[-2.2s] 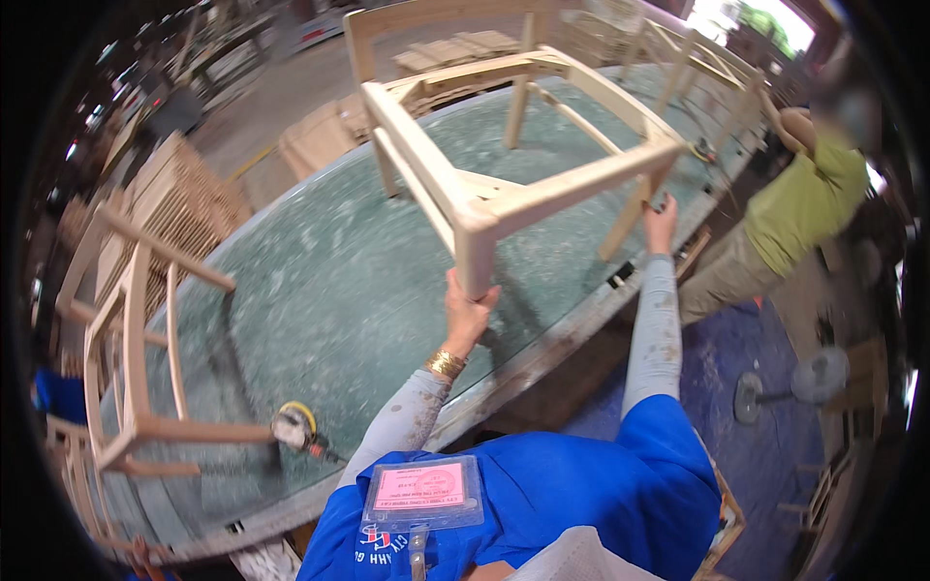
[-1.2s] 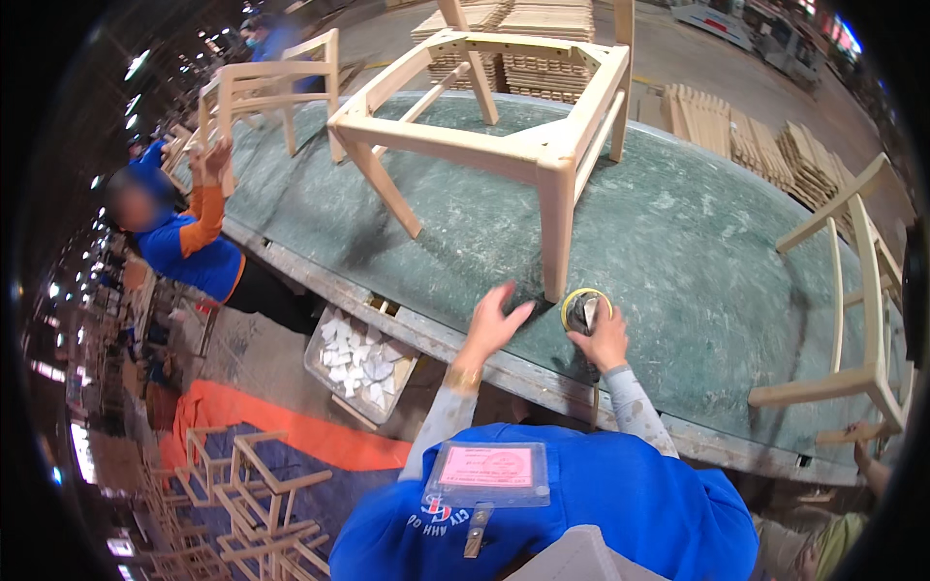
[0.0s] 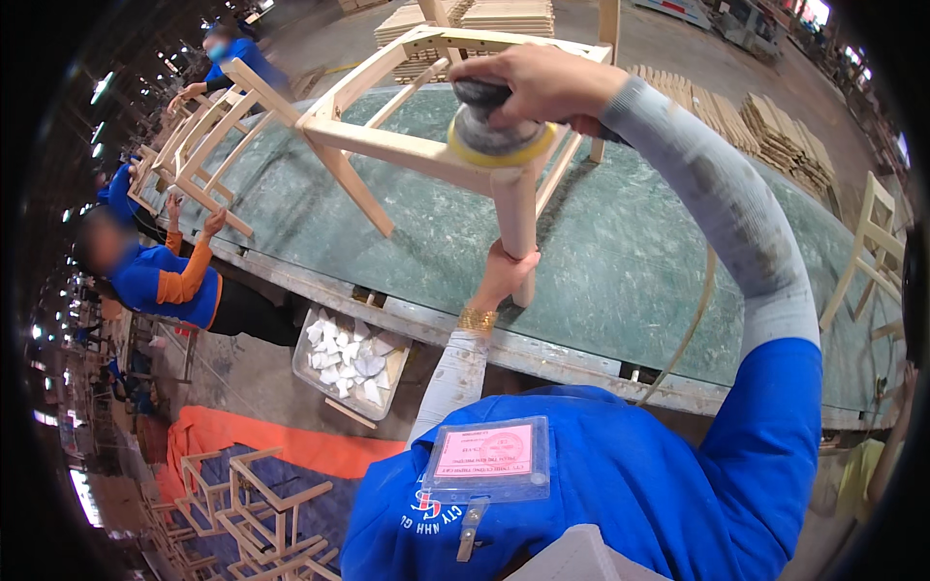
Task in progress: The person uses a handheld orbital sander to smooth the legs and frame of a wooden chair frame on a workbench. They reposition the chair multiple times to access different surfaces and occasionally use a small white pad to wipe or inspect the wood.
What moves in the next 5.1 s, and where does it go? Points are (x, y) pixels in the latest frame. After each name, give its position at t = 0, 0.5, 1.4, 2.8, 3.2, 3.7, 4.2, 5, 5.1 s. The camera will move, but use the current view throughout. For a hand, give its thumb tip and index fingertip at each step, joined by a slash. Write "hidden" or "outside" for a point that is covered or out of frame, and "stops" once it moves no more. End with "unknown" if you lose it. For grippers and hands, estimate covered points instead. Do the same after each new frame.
light wooden chair frame: (458, 109) (462, 113) (469, 115) (502, 120) (502, 120) (502, 120) (502, 120) (527, 106) (479, 113)
orbital sander with yellow disc: (498, 123) (527, 143) (637, 160) (649, 235) (635, 239) (601, 271) (613, 286) (744, 318) (744, 318)
left hand: (538, 255)/(532, 247) (537, 262)/(531, 247) (450, 232)/(510, 243) (412, 267)/(451, 266) (410, 299)/(448, 298) (410, 294)/(446, 295) (442, 290)/(459, 288) (369, 310)/(400, 271) (324, 335)/(361, 290)
right hand: (491, 120)/(444, 75) (537, 148)/(485, 100) (578, 180)/(573, 111) (556, 267)/(591, 232) (544, 291)/(561, 260) (556, 308)/(563, 288) (583, 302)/(619, 255) (697, 149)/(682, 137) (652, 137)/(619, 153)

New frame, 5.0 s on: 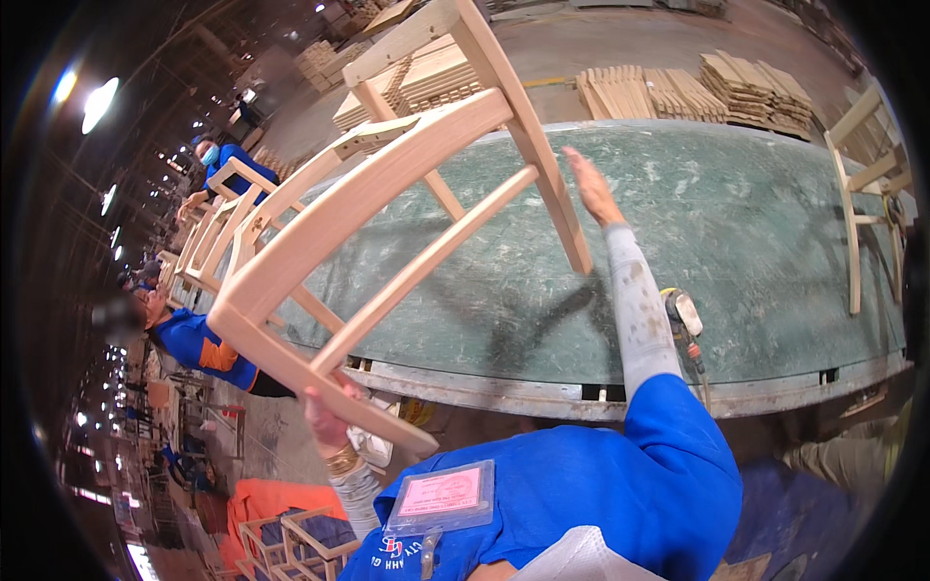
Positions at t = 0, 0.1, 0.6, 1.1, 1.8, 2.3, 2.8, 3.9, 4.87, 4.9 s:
light wooden chair frame: (385, 203) (353, 224) (366, 190) (384, 148) (360, 171) (342, 189) (339, 186) (338, 171) (354, 180) (358, 169)
orbital sander with yellow disc: (680, 314) (680, 314) (658, 309) (661, 308) (502, 39) (483, 77) (444, 48) (470, 60) (651, 299) (651, 299)
left hand: (301, 390)/(328, 359) (275, 409)/(303, 378) (199, 312)/(232, 294) (209, 254)/(234, 252) (211, 313)/(228, 318) (204, 323)/(215, 304) (205, 326)/(214, 307) (223, 315)/(231, 296) (216, 284)/(230, 277) (219, 275)/(232, 271)
right hand: (571, 158)/(564, 150) (531, 166)/(510, 194) (656, 289)/(685, 267) (662, 313)/(680, 280) (409, 75)/(433, 24) (410, 109)/(424, 61) (384, 73)/(396, 26) (478, 64)/(487, 18) (539, 268)/(563, 243) (512, 273)/(545, 245)

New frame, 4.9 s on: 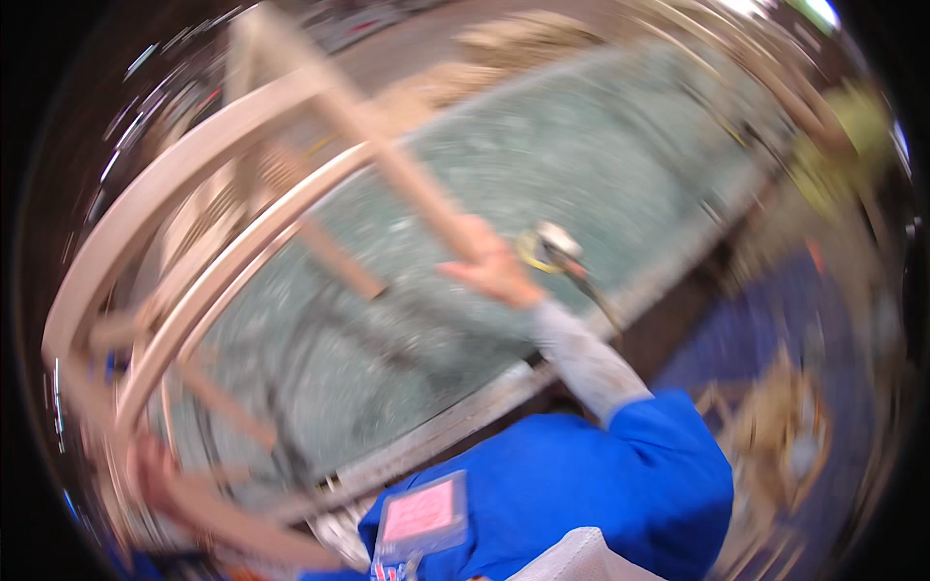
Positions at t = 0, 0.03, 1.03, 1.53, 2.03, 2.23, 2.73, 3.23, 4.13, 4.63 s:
light wooden chair frame: (240, 232) (239, 219) (470, 200) (397, 224) (371, 229) (412, 214) (412, 214) (384, 222) (385, 227) (388, 229)
small white sanding pad: hidden hidden hidden hidden (736, 458) (640, 390) (516, 316) (478, 272) stops
left hand: (139, 430)/(149, 416) (137, 419)/(148, 407) (453, 102)/(456, 115) (349, 110)/(350, 119) (221, 158)/(227, 158) (385, 225)/(395, 226) (506, 318)/(491, 309) (476, 343)/(461, 333) (468, 347)/(453, 333) (467, 345)/(451, 332)
right hand: (461, 249)/(470, 217) (437, 266)/(455, 226) (724, 488)/(719, 498) (722, 459)/(728, 478) (736, 452)/(744, 455) (640, 395)/(643, 377) (531, 318)/(523, 314) (494, 268)/(488, 267) (496, 272)/(487, 266) (494, 279)/(478, 270)

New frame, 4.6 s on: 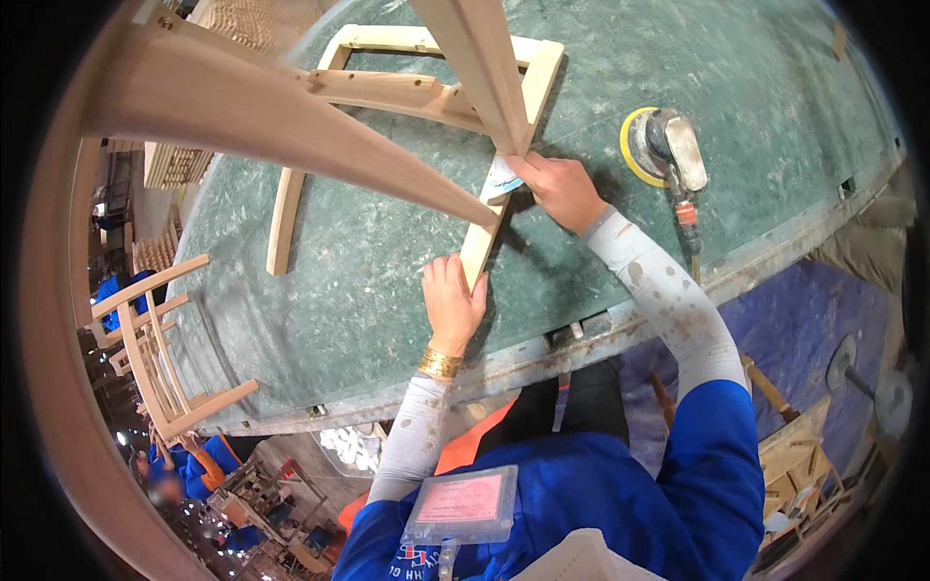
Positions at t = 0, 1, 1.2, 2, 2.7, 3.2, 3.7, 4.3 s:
light wooden chair frame: (334, 123) (341, 139) (347, 135) (352, 112) (321, 117) stops
orbital sander with yellow disc: (663, 147) (663, 147) (663, 147) (663, 147) (660, 135) (547, 196) (539, 196) (657, 171)
small white sanding pad: (503, 177) (579, 146) (541, 159) (559, 111) (436, 268) (439, 266) (442, 271) (491, 296)
left hand: (483, 276)/(460, 257) (482, 282)/(461, 263) (482, 277)/(461, 257) (486, 272)/(466, 251) (425, 263)/(423, 270) (430, 265)/(427, 271) (434, 268)/(432, 275) (483, 294)/(484, 294)
right hand: (537, 186)/(512, 168) (555, 162)/(555, 165) (524, 154)/(525, 160) (541, 116)/(550, 117) (661, 147)/(685, 97) (576, 229)/(527, 192) (564, 223)/(510, 187) (642, 201)/(671, 144)

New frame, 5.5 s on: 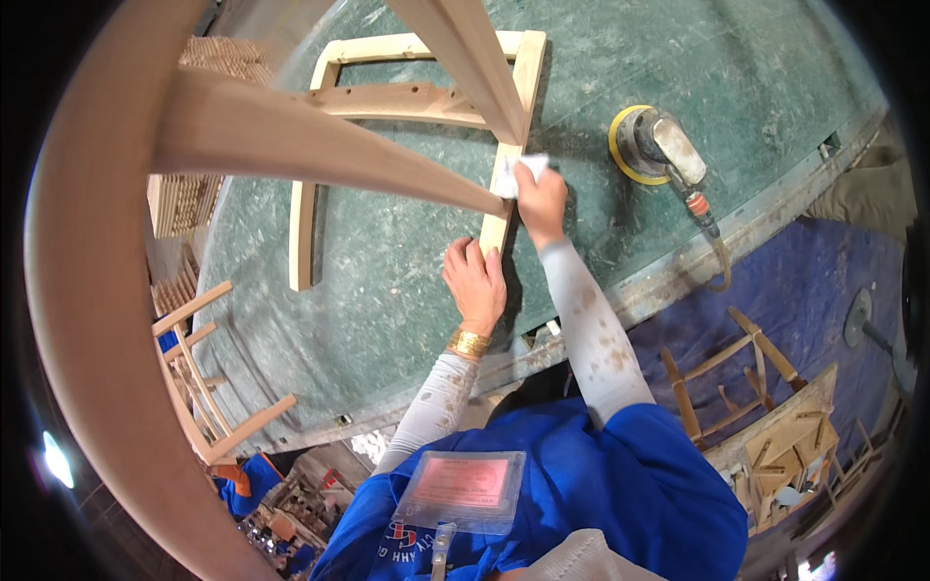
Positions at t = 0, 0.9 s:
small white sanding pad: (520, 173) (533, 199)
right hand: (520, 165)/(518, 173) (533, 192)/(537, 208)

